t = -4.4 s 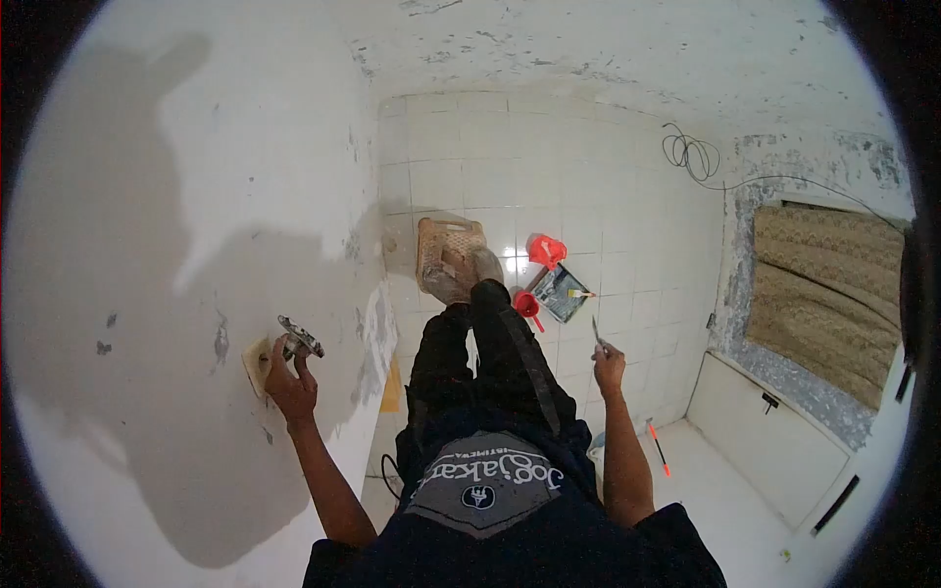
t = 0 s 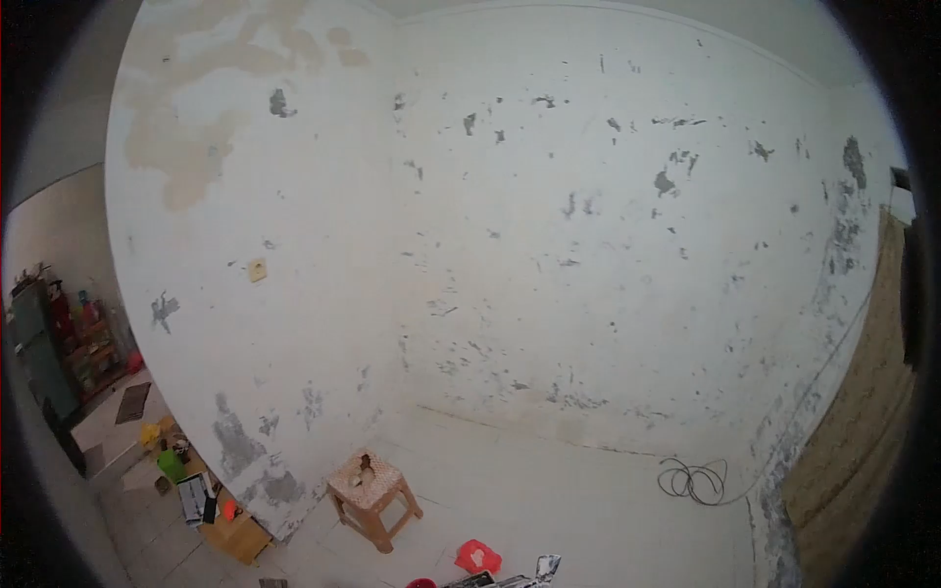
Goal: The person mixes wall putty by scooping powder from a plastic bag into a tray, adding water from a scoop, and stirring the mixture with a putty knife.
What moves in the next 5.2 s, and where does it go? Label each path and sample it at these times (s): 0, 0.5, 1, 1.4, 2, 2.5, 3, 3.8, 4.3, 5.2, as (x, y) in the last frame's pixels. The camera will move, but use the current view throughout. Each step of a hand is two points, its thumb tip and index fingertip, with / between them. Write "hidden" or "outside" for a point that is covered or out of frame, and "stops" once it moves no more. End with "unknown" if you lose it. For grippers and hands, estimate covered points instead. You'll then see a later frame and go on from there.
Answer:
rectangular plastering trowel: hidden (527, 575) outside outside outside (446, 575) (448, 574) (465, 580) outside outside
metal putty knife: hidden (560, 544) (525, 561) outside outside (500, 555) (496, 549) (508, 544) (514, 549) (522, 544)
red plastic bag of powder: (476, 557) (476, 557) (476, 557) (476, 557) (476, 557) (476, 557) (476, 557) (493, 561) stops

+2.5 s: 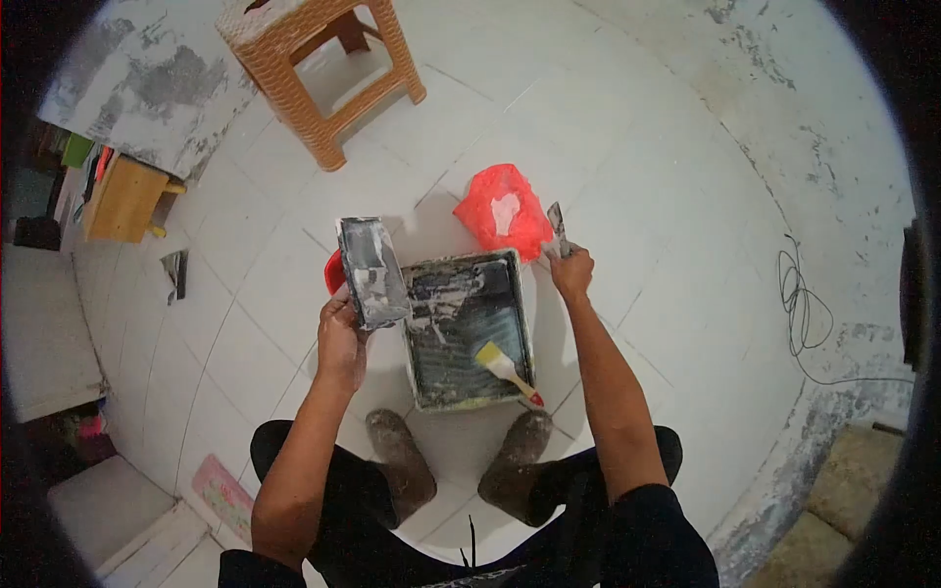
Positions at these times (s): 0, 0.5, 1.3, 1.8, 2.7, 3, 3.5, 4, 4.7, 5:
rectangular plastering trowel: (372, 272) (379, 259) (444, 288) (470, 371) stops
metal putty knife: (559, 229) (551, 209) (595, 209) (601, 230) (616, 225) (642, 241) (647, 238) (621, 228) (625, 260) (618, 267)
red plastic bag of powder: (503, 212) (504, 215) (544, 242) (555, 250) (551, 242) (562, 238) (571, 260) (562, 279) (562, 291) (559, 292)
left hand: (357, 292)/(372, 273) (361, 276)/(379, 256) (418, 300)/(432, 281) (462, 372)/(450, 362) (526, 226)/(509, 222) (524, 213)/(538, 211) (531, 257)/(546, 251) (548, 282)/(520, 259) (544, 272)/(522, 270) (540, 287)/(517, 291)
right hand: (544, 246)/(564, 248) (542, 236)/(558, 234) (608, 242)/(617, 243) (614, 268)/(624, 262) (597, 254)/(602, 254) (611, 245)/(610, 247) (623, 238)/(618, 231) (605, 245)/(601, 243) (607, 274)/(623, 272) (600, 279)/(616, 269)

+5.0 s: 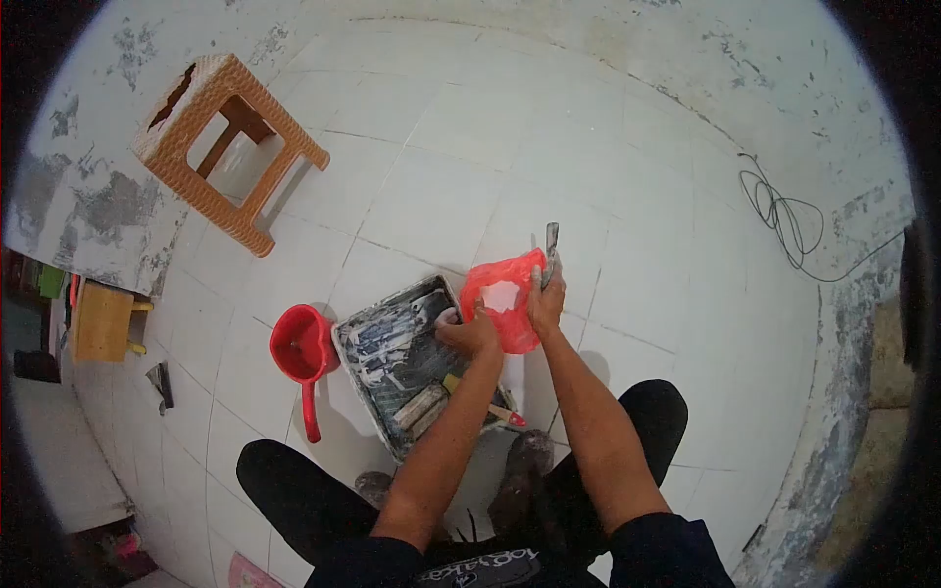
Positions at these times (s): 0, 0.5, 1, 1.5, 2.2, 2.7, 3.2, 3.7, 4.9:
metal putty knife: (551, 248) (528, 275) (569, 232) (554, 235) (568, 240) (571, 222) (528, 173) (538, 301) (519, 304)
red plastic bag of powder: (501, 300) (500, 297) (503, 293) (503, 291) (505, 288) (517, 283) (510, 292) stops
left hand: (474, 300)/(453, 313) (472, 285)/(479, 283) (455, 283)/(474, 280) (466, 294)/(454, 283) (466, 287)/(469, 279) (500, 303)/(502, 282) (518, 356)/(521, 325) (317, 351)/(313, 318) (326, 379)/(317, 372)
right hand: (535, 269)/(551, 252) (515, 288)/(525, 259) (549, 251)/(547, 255) (545, 248)/(534, 247) (556, 251)/(546, 251) (573, 244)/(582, 244) (541, 201)/(556, 205) (560, 321)/(560, 311) (545, 326)/(547, 313)

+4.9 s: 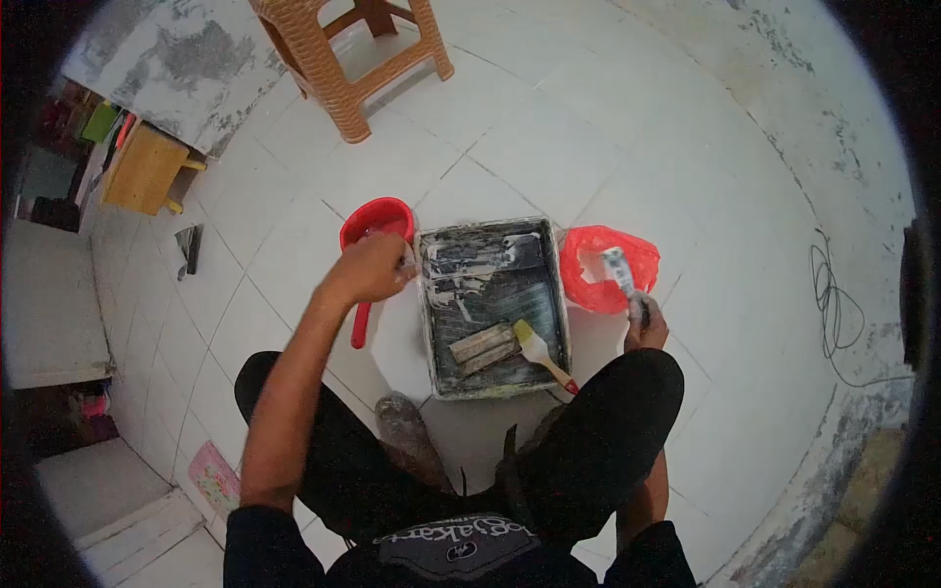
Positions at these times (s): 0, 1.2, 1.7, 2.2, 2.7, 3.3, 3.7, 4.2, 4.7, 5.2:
metal putty knife: (620, 275) (511, 256) (468, 261) (479, 251) (465, 249) (462, 251) (454, 244) (470, 266) (469, 258) (461, 281)
left hand: (414, 280)/(404, 270) (423, 303)/(419, 288) (424, 302)/(417, 290) (423, 306)/(415, 286) (424, 305)/(417, 286) (425, 308)/(417, 289) (425, 309)/(423, 291) (428, 311)/(424, 304) (426, 305)/(419, 289) (426, 302)/(421, 291)
right hand: (637, 304)/(642, 294) (536, 257)/(534, 254) (491, 270)/(487, 266) (503, 261)/(493, 250) (482, 256)/(483, 252) (489, 270)/(475, 253) (472, 257)/(455, 241) (507, 281)/(487, 264) (497, 268)/(478, 259) (503, 288)/(493, 279)

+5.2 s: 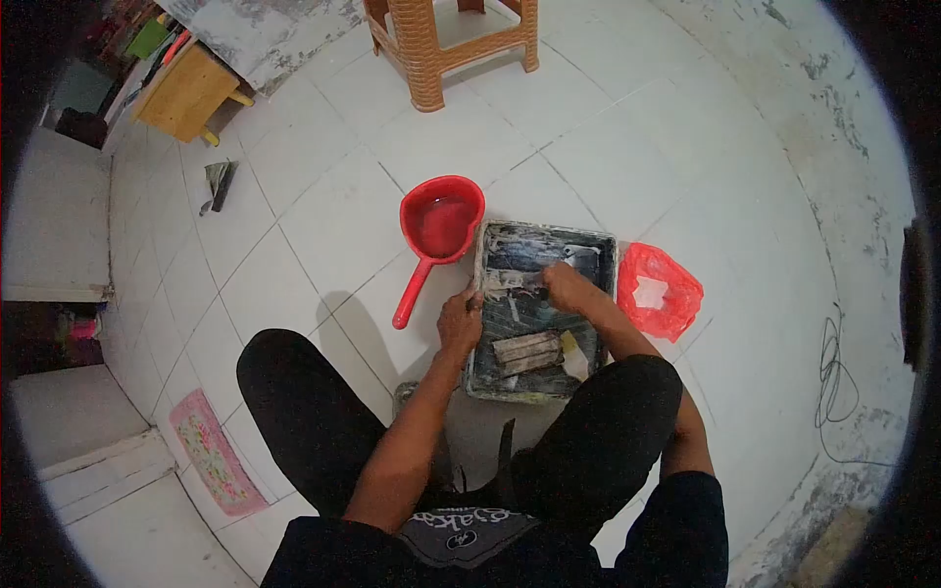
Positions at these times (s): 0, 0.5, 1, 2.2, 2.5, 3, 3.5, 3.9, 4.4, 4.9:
metal putty knife: (515, 279) (513, 263) (521, 279) (569, 401) (570, 403) (578, 415) (574, 402) (580, 407) (580, 394) (577, 405)
left hand: (479, 294)/(473, 281) (482, 294)/(475, 289) (478, 295)/(474, 284) (501, 305)/(471, 295) (505, 311)/(468, 309) (506, 312)/(468, 310) (509, 313)/(474, 318) stops
right hand: (556, 296)/(547, 284) (548, 279)/(523, 257) (562, 294)/(537, 275) (594, 480)/(596, 464) (576, 422)/(579, 404) (584, 447)/(587, 430) (580, 416)/(583, 403) (579, 440)/(587, 414) (579, 429)/(585, 400) (574, 435)/(575, 420)

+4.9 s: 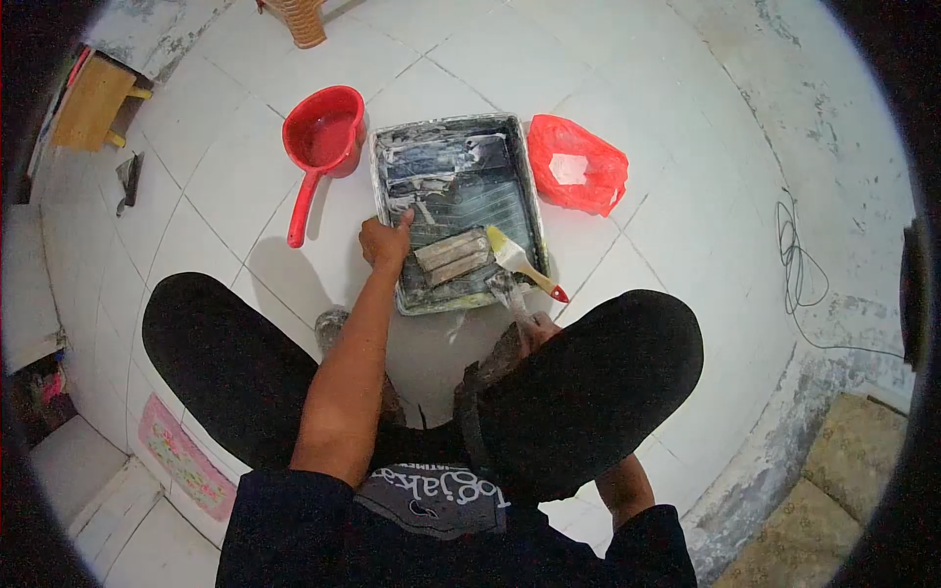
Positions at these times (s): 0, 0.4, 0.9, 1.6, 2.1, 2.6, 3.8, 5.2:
metal putty knife: (512, 298) (572, 309) (508, 286) (566, 304) (501, 173) (477, 158) (463, 175) (425, 161)
right hand: (515, 332)/(514, 315) (550, 347)/(545, 340) (521, 299)/(520, 315) (577, 317)/(579, 321) (511, 201)/(514, 191) (489, 188)/(487, 168) (493, 171)/(480, 166) (447, 177)/(425, 159)

